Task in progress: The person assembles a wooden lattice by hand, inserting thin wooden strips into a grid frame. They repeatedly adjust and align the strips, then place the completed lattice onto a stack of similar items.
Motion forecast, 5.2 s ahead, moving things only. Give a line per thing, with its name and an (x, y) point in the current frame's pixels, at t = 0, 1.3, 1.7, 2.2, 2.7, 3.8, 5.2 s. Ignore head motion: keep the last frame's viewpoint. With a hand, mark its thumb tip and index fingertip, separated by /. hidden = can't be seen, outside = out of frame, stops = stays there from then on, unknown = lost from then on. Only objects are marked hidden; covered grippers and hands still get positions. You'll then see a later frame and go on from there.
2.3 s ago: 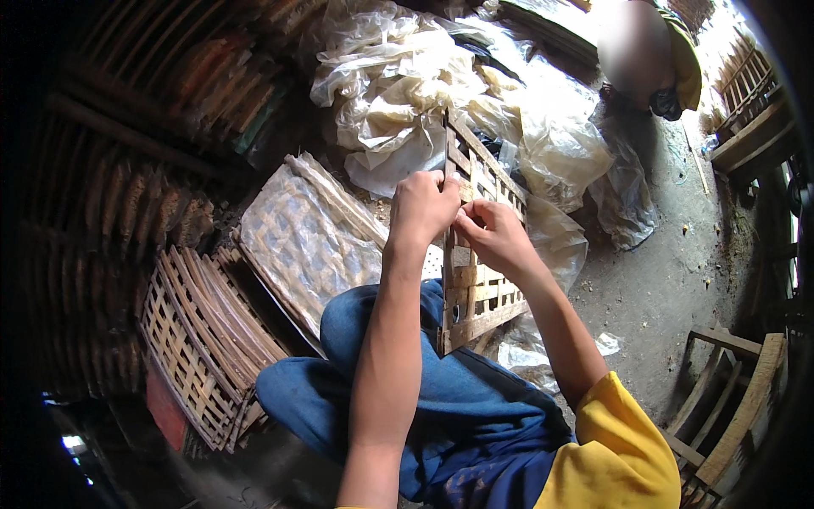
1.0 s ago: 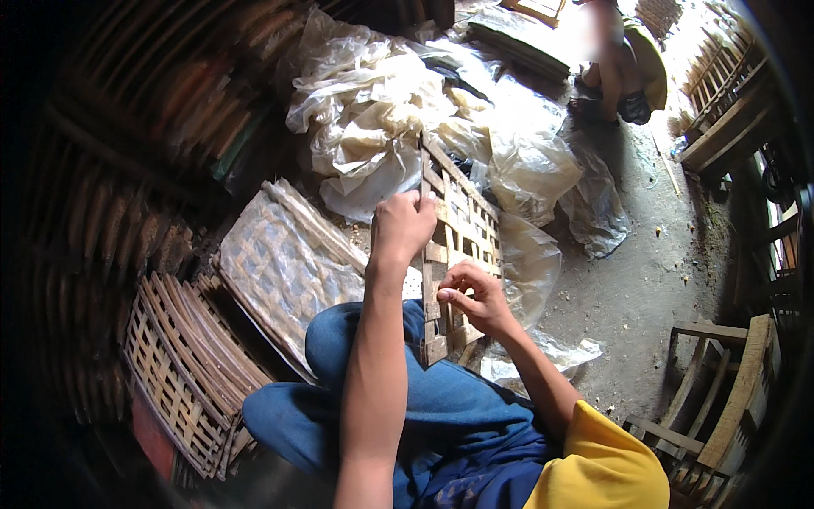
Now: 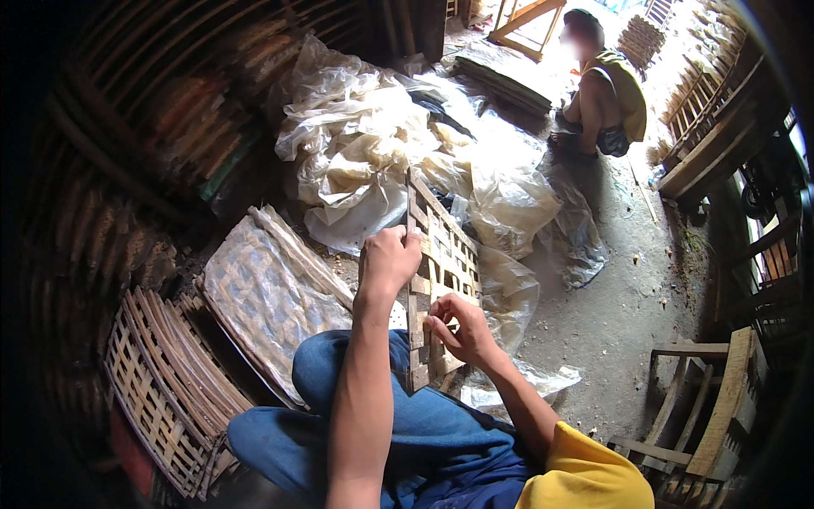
woven bamboo lattice tray: (443, 276) (444, 275) (444, 275) (444, 275) (445, 276) (443, 274) (464, 281)
left hand: (417, 229)/(406, 242) (420, 229)/(411, 239) (419, 229)/(410, 238) (418, 229)/(409, 239) (420, 229)/(404, 242) (425, 230)/(407, 241) (437, 228)/(418, 239)
right hand: (429, 320)/(436, 315) (444, 304)/(452, 303) (448, 303)/(449, 302) (447, 303)/(446, 295) (433, 309)/(441, 283) (444, 277)/(453, 247) (492, 335)/(502, 336)

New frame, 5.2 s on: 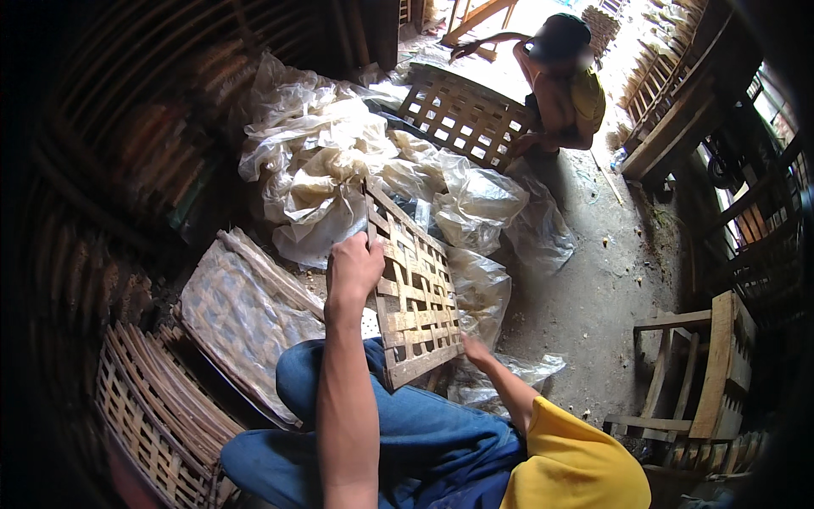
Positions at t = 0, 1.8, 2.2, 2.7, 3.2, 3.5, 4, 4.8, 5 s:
woven bamboo lattice tray: (416, 286) (391, 302) (395, 294) (384, 298) (385, 293) (383, 293) (391, 291) stops
left hand: (382, 239)/(365, 253) (345, 255)/(331, 267) (348, 245)/(334, 255) (345, 248)/(332, 259) (347, 248)/(335, 260) (346, 247)/(335, 258) (351, 245)/(339, 256) (358, 245)/(343, 254) (359, 241)/(343, 252)
right hand: (457, 336)/(467, 334) (456, 337)/(463, 332) (439, 302)/(442, 294) (386, 243)/(390, 246) (384, 241)/(390, 250) (385, 239)/(391, 244) (393, 240)/(396, 240) (419, 305)/(421, 303) (422, 312)/(425, 304)

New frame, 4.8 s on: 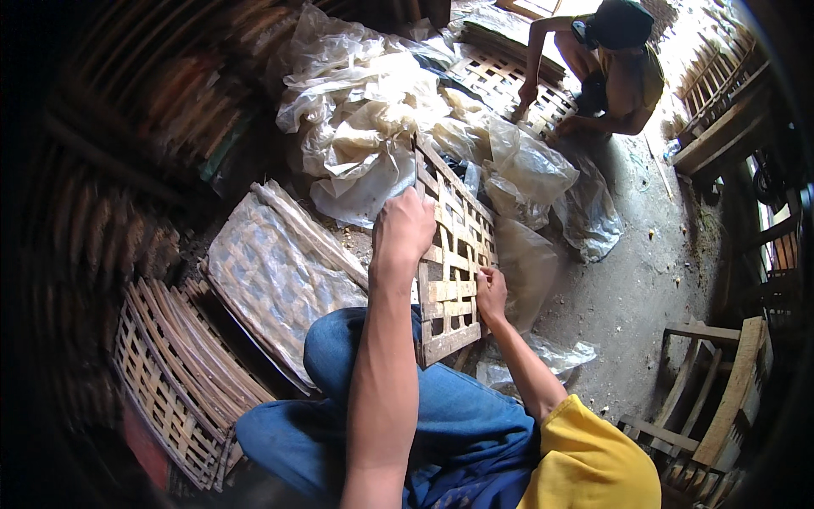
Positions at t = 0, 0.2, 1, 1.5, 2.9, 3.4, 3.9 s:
woven bamboo lattice tray: (454, 255) (461, 252) (460, 255) (453, 255) (249, 270) (291, 280) (270, 295)
left hand: (431, 199)/(413, 207) (434, 196)/(414, 205) (429, 195)/(412, 201) (437, 195)/(425, 192) (151, 409)/(148, 396) (153, 423)/(149, 406) (161, 418)/(160, 403)
right hand: (480, 271)/(482, 269) (481, 279)/(485, 271) (477, 291)/(489, 272) (507, 287)/(513, 252) (285, 177)/(295, 183) (318, 224)/(323, 211) (293, 299)/(293, 292)

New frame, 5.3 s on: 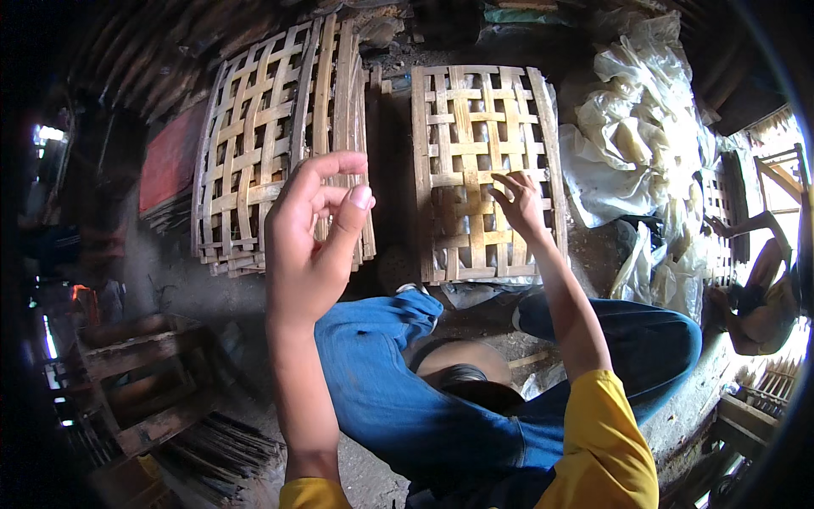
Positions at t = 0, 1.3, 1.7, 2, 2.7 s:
left hand: (356, 191)/(359, 164) (339, 189)/(345, 173) (351, 181)/(356, 167) (377, 168)/(378, 158) (389, 196)/(389, 178)
right hand: (494, 192)/(496, 177) (470, 172)/(471, 167) (466, 173)/(467, 171) (520, 170)/(516, 168) (543, 186)/(540, 171)

